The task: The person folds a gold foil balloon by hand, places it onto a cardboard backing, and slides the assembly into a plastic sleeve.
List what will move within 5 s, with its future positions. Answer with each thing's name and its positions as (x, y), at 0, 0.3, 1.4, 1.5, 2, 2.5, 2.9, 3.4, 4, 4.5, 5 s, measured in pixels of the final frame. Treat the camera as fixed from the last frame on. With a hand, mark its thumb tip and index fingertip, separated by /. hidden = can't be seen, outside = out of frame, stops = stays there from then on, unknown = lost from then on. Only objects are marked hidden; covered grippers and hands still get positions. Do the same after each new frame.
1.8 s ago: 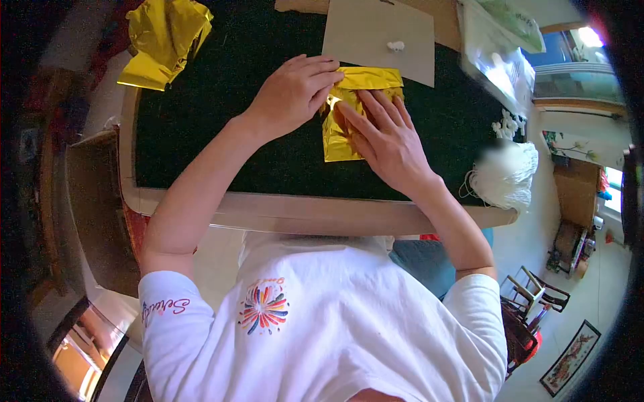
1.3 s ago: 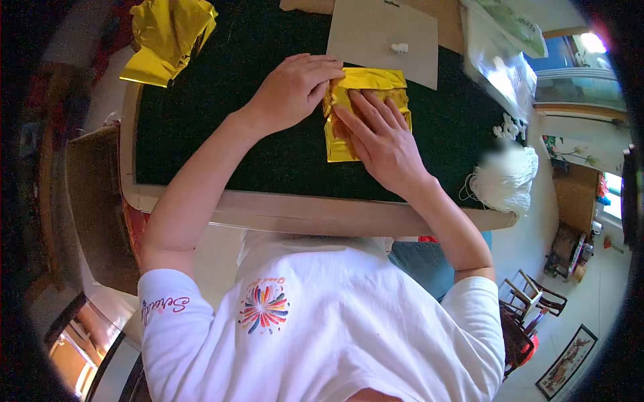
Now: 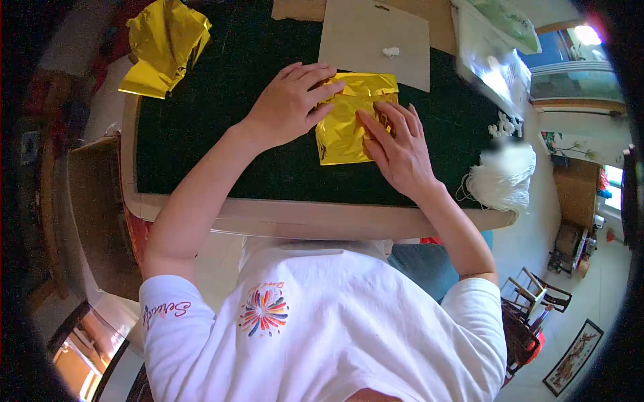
right hand: (370, 141)/(366, 112) (370, 140)/(370, 108) (361, 145)/(355, 111) (362, 144)/(356, 110) (363, 141)/(361, 106) (364, 139)/(361, 103) (362, 139)/(355, 107) stops

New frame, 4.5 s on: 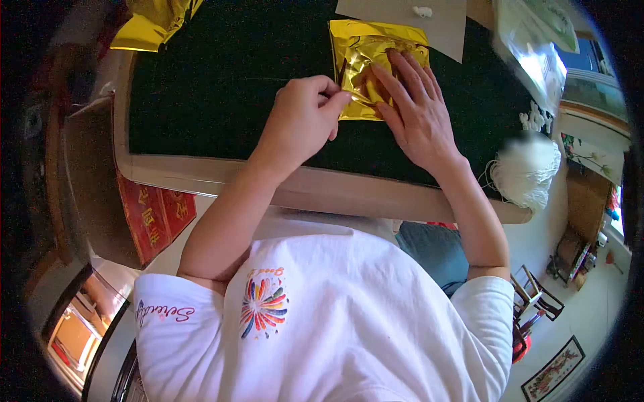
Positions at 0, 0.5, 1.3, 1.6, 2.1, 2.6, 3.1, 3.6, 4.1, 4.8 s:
left hand: (351, 97)/(340, 108) (347, 86)/(340, 94) (344, 103)/(331, 109) (342, 97)/(332, 106) (348, 93)/(336, 94) (350, 153)/(360, 128) (354, 131)/(363, 116) (342, 119)/(349, 101) (360, 133)/(366, 117) (360, 132)/(367, 117)
right hand: (381, 102)/(378, 64) (381, 102)/(377, 64) (382, 102)/(378, 64) (381, 102)/(374, 65) (381, 102)/(372, 68) (381, 101)/(372, 68) (381, 101)/(373, 67) (381, 101)/(372, 67) (431, 118)/(417, 90) (423, 17)/(421, 3)

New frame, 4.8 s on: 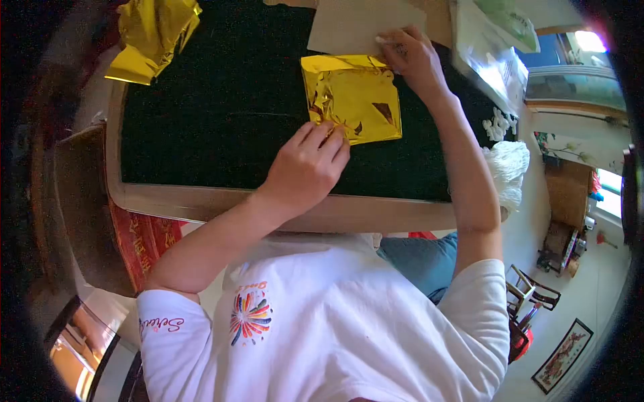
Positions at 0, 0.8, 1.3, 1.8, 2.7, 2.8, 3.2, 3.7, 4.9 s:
small white ribbon bundle: (382, 39) (367, 81) (367, 81) (367, 80) hidden hidden hidden hidden hidden
left hand: (333, 156)/(339, 142) (342, 156)/(349, 139) (308, 95)/(334, 72) (297, 102)/(328, 66) (308, 84)/(343, 47) (317, 74)/(347, 46) (318, 82)/(342, 63) (325, 80)/(355, 66) (294, 118)/(328, 103)
right hand: (386, 46)/(384, 33) (390, 114)/(382, 89) (388, 113)/(380, 89) (386, 114)/(372, 84) (377, 100)/(363, 70) (376, 100)/(362, 71) (408, 101)/(395, 73) (422, 119)/(403, 92) (400, 98)/(383, 81)

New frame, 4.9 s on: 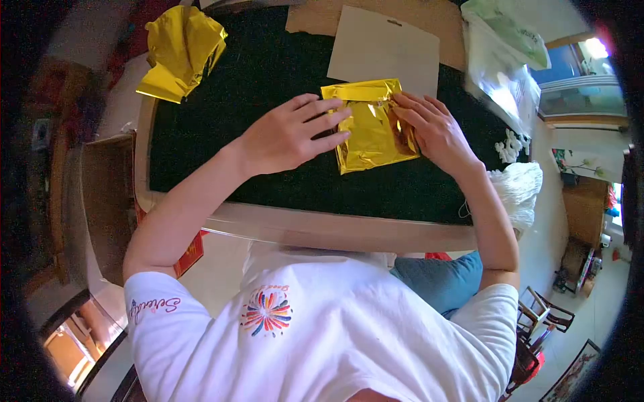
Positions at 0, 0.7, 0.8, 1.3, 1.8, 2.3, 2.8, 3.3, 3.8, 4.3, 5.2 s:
folded gold foil balloon: (369, 125) (370, 124) (370, 124) (367, 117) (371, 106) (389, 50) (390, 53) (387, 54) (387, 70) (379, 116) (376, 111)
cardboard backing card with hang slot: (385, 53) (385, 53) (385, 53) (385, 53) (385, 53) (385, 53) (385, 53) (389, 51) (388, 63) (379, 107) (376, 104)
left hand: (314, 143)/(344, 131) (332, 179)/(346, 160) (334, 175)/(351, 158) (322, 140)/(345, 123) (323, 109)/(346, 92) (362, 22)/(357, 31) (365, 29)/(364, 9) (376, 68)/(384, 42) (343, 83)/(350, 49) (335, 90)/(338, 72) (331, 86)/(335, 81)
right hand: (413, 124)/(396, 108) (411, 123)/(399, 109) (411, 123)/(399, 109) (418, 125)/(398, 107) (413, 127)/(400, 104) (417, 55)/(413, 63) (416, 57)/(415, 66) (408, 51)/(409, 31) (402, 72)/(403, 49) (395, 118)/(396, 90) (369, 104)/(365, 74)

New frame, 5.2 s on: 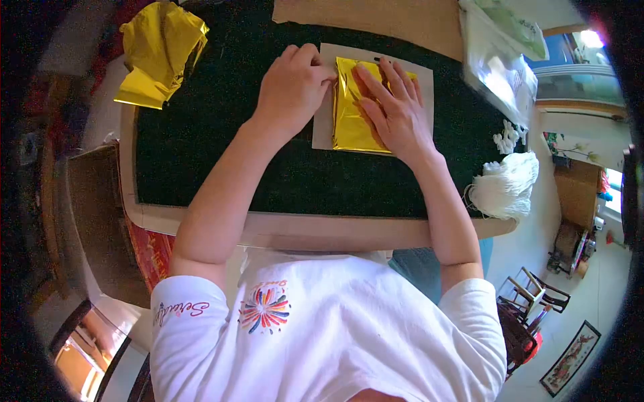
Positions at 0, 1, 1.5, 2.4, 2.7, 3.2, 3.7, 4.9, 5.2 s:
left hand: (325, 80)/(328, 75) (323, 91)/(331, 78) (328, 91)/(336, 76) (332, 88)/(344, 76) (333, 90)/(342, 75) (338, 93)/(342, 77) (333, 111)/(337, 98) (337, 110)/(342, 91) (335, 110)/(344, 90)

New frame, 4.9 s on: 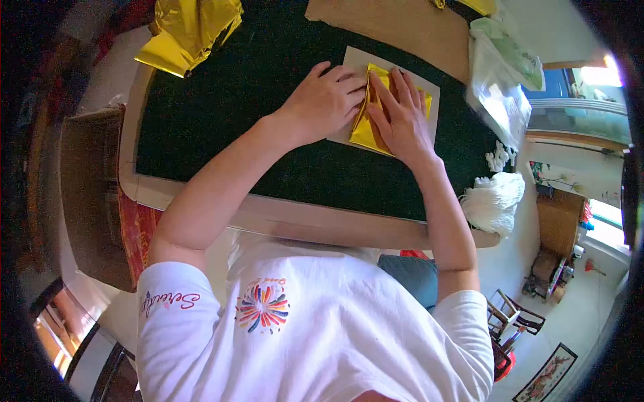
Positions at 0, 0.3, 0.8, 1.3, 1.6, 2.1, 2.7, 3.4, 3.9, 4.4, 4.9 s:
folded gold foil balloon: (389, 112) (389, 111) (389, 111) (391, 114) (392, 116) (391, 118) (385, 125) (387, 115) stops
left hand: (353, 109)/(361, 93) (351, 109)/(363, 93) (355, 111)/(366, 93) (352, 112)/(362, 96) (340, 120)/(354, 103) (336, 146)/(354, 130) (321, 157)/(340, 139) (368, 100)/(365, 73) (362, 102)/(363, 73) (375, 99)/(376, 70) (371, 103)/(373, 72)

